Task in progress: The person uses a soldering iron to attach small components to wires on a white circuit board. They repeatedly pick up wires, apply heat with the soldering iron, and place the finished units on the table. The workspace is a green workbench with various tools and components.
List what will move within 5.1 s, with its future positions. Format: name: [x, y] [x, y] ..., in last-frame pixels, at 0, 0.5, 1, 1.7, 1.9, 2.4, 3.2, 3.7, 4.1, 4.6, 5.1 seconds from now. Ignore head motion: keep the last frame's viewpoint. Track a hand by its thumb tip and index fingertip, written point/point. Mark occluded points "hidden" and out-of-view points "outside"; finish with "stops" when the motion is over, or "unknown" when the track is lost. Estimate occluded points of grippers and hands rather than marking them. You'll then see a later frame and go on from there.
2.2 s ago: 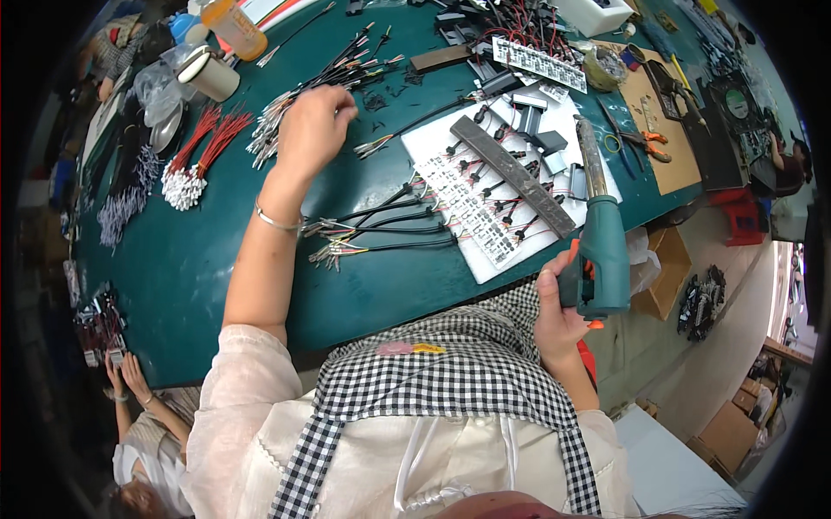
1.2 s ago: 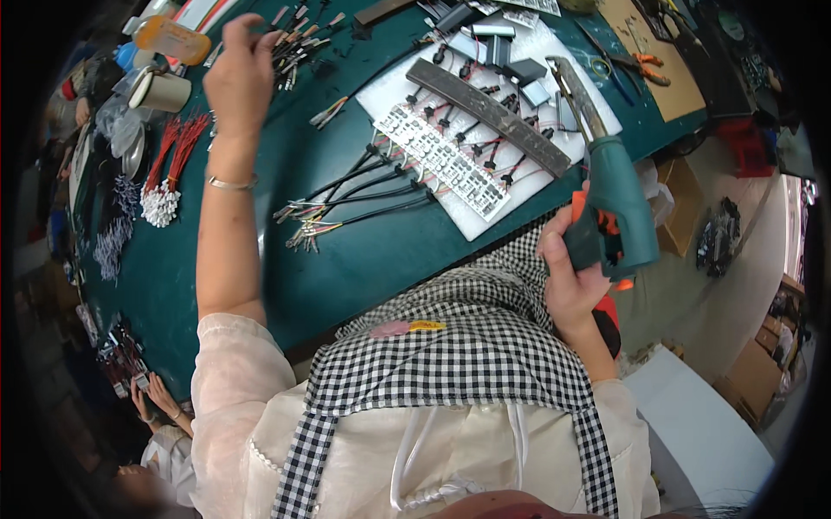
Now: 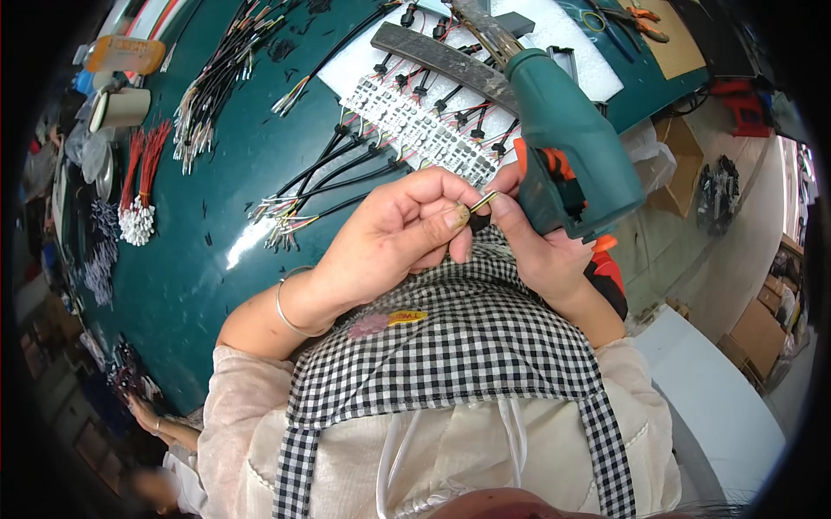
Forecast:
green soldering gun: [545, 88] [538, 95] [540, 95] [562, 133] [624, 187] [631, 237] [596, 235] [600, 239] [595, 238] [627, 231] [623, 237]
black cable with colored leads: [467, 213] [461, 210] [457, 212] [453, 195] [411, 196] [412, 192] [421, 187] stops
left hand: [462, 207]/[481, 206] [453, 201]/[468, 200] [449, 200]/[453, 203] [444, 192]/[439, 199] [430, 180]/[421, 192] [429, 177]/[423, 184] [431, 169]/[424, 181] [432, 171]/[424, 181] stops
right hand: [495, 200]/[510, 171] [484, 214]/[506, 179] [479, 208]/[490, 188] [503, 223]/[515, 181] [582, 271]/[589, 197] [595, 310]/[597, 246] [557, 303]/[567, 272] [557, 313]/[564, 283] [558, 302]/[570, 271] [585, 308]/[599, 246] [583, 312]/[593, 253]

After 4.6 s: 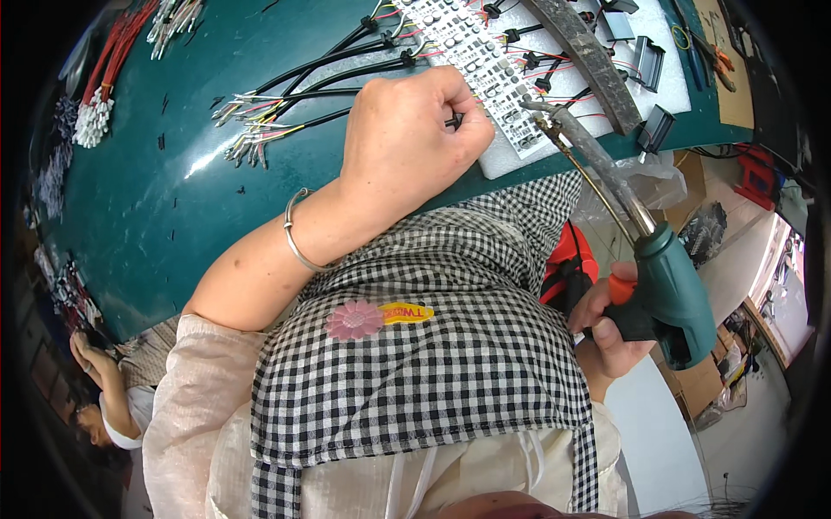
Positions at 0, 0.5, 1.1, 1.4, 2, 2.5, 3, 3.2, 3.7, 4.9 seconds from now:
green soldering gun: [662, 256] [654, 259] [617, 249] [620, 247] [656, 264] [634, 262] [611, 257] [611, 256] [642, 264] [673, 266]
left hand: [472, 107]/[455, 116] [472, 113]/[456, 118] [475, 113]/[459, 119] [476, 114]/[459, 117] [480, 114]/[463, 117] [481, 120]/[463, 118] [483, 118]/[468, 121] stops
right hand: [600, 321]/[623, 256] [595, 324]/[613, 261] [558, 309]/[586, 266] [560, 301]/[589, 263] [593, 324]/[623, 263] [575, 318]/[603, 273] [553, 312]/[576, 279] [549, 312]/[569, 286] [574, 316]/[606, 269] [604, 328]/[630, 262]

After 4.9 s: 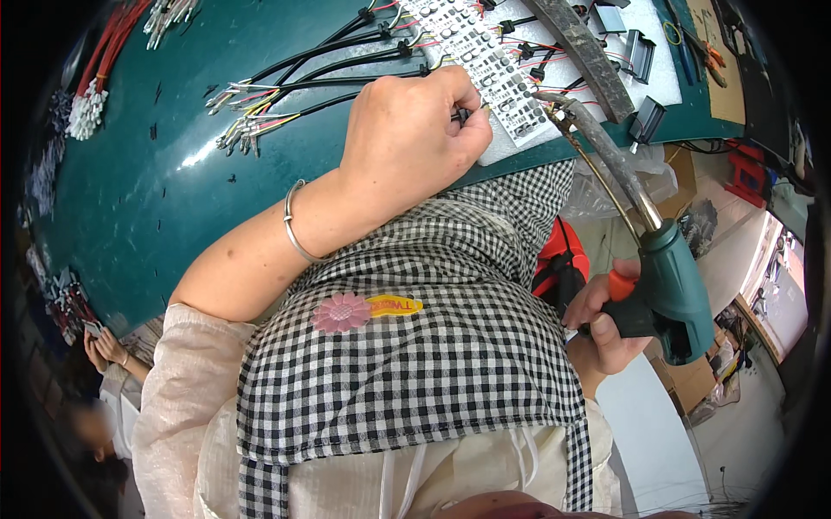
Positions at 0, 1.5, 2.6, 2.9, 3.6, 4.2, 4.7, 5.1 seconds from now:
green soldering gun: [669, 253] [651, 252] [617, 246] [614, 241] [658, 256] [668, 238] [666, 216] [662, 223]
black cable with colored leads: [458, 115] [335, 145] [341, 138] [341, 139] [343, 136] [358, 141] stops
left hand: [474, 111]/[464, 111] [474, 120]/[480, 107] [476, 116]/[474, 108] [475, 120]/[476, 114] [474, 119]/[475, 112] [473, 141]/[489, 96] outside unknown
right hand: [601, 316]/[625, 251] [602, 316]/[613, 252] [557, 307]/[578, 266] [557, 300]/[578, 263] [600, 317]/[614, 249] [611, 305]/[623, 232] [609, 279]/[627, 212] [605, 277]/[626, 218]

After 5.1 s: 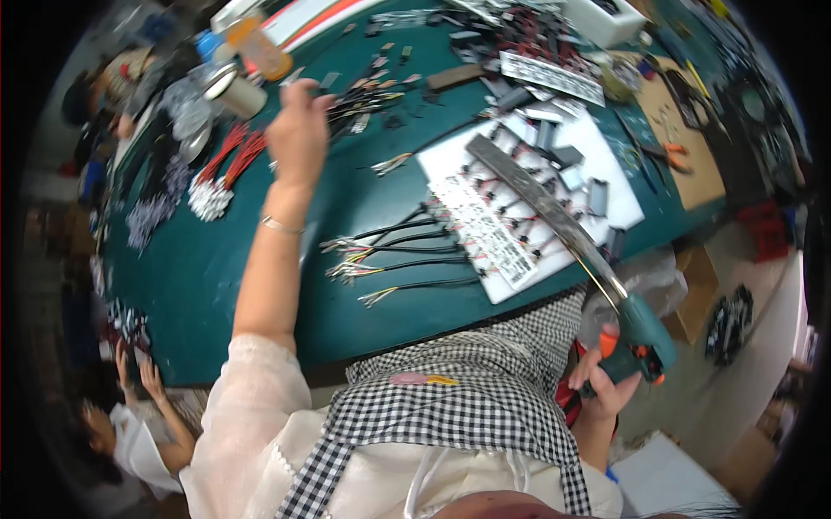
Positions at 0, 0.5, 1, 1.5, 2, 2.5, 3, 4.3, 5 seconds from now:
green soldering gun: [636, 315] [658, 254] [642, 235] [638, 234] [645, 242] [603, 242] [599, 251] [643, 326] [615, 351]
black cable with colored leads: hidden [543, 281] [541, 303] [543, 309] [546, 300] [532, 308] [531, 307] [504, 295] [481, 284]
left hand: [323, 96]/[317, 91] [548, 278]/[560, 281] [545, 300]/[555, 302] [543, 314]/[554, 302] [543, 303]/[548, 293] [535, 315]/[535, 303] [532, 309]/[532, 306] [498, 287]/[489, 295] [494, 273]/[487, 279]
right hand: [594, 368]/[610, 322] [582, 307]/[600, 287] [566, 303]/[605, 257] [566, 306]/[603, 260] [563, 308]/[607, 259] [550, 307]/[585, 272] [555, 305]/[565, 301] [593, 381]/[610, 336] [568, 398]/[588, 370]

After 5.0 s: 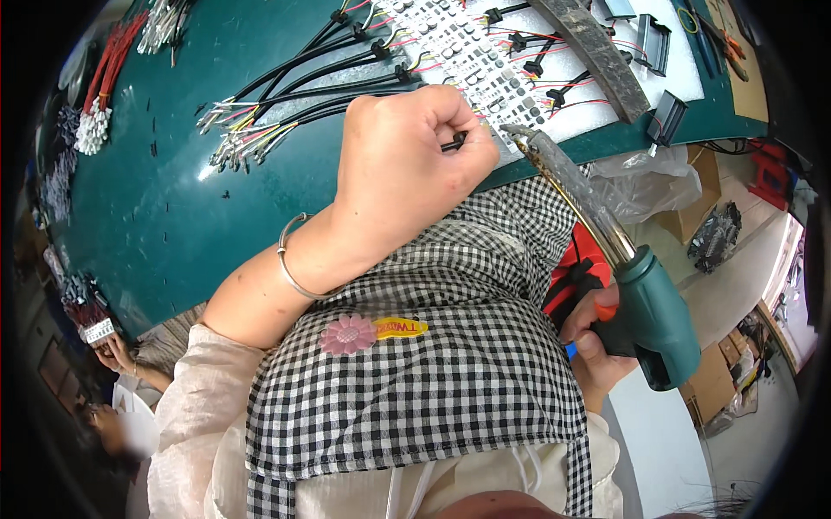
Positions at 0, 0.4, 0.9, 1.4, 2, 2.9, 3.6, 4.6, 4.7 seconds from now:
green soldering gun: [647, 279] [636, 277] [641, 289] [641, 283] [672, 295] [673, 289] [655, 294] [683, 287] [677, 291]
black cable with colored leads: [451, 144] [455, 144] [459, 144] [461, 143] [457, 143] [494, 135] [463, 145] stops
right hand: [576, 337]/[603, 290] [559, 324]/[594, 291] [561, 329]/[581, 313] [562, 332]/[595, 302] [595, 350]/[630, 288] [596, 349]/[630, 285] [576, 345]/[613, 296] [605, 351]/[642, 283] [598, 350]/[636, 287]

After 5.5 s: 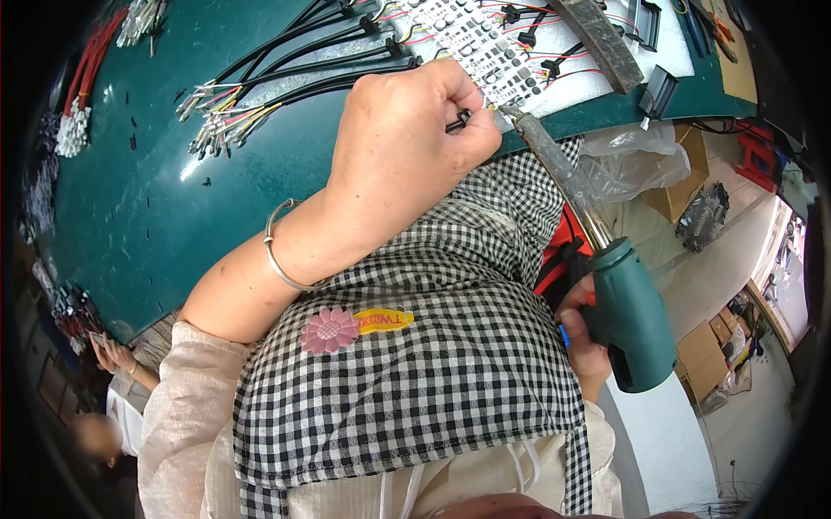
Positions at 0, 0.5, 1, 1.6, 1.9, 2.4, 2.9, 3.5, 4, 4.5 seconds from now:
green soldering gun: [623, 272] [636, 274] [674, 271] [668, 272] [664, 266] [657, 268] [638, 264] [617, 258] [663, 268] [709, 232]
black cable with colored leads: [456, 123] [452, 123] [459, 124] [479, 132] [481, 128] [480, 130] hidden hidden hidden [485, 118]
left hand: [479, 111]/[464, 114] [472, 109]/[458, 113] [459, 136]/[459, 114] [460, 128]/[473, 116] [464, 132]/[473, 117] [452, 131]/[462, 121] [476, 122]/[469, 115] [474, 121]/[472, 117] [474, 121]/[468, 117] [462, 132]/[475, 109]
right hand: [550, 311]/[579, 289] [561, 314]/[594, 287] [603, 323]/[633, 260] [597, 327]/[626, 260] [599, 322]/[623, 258] [593, 325]/[617, 263] [574, 316]/[602, 263] [552, 301]/[571, 277] [590, 319]/[620, 253] [610, 286]/[668, 216]

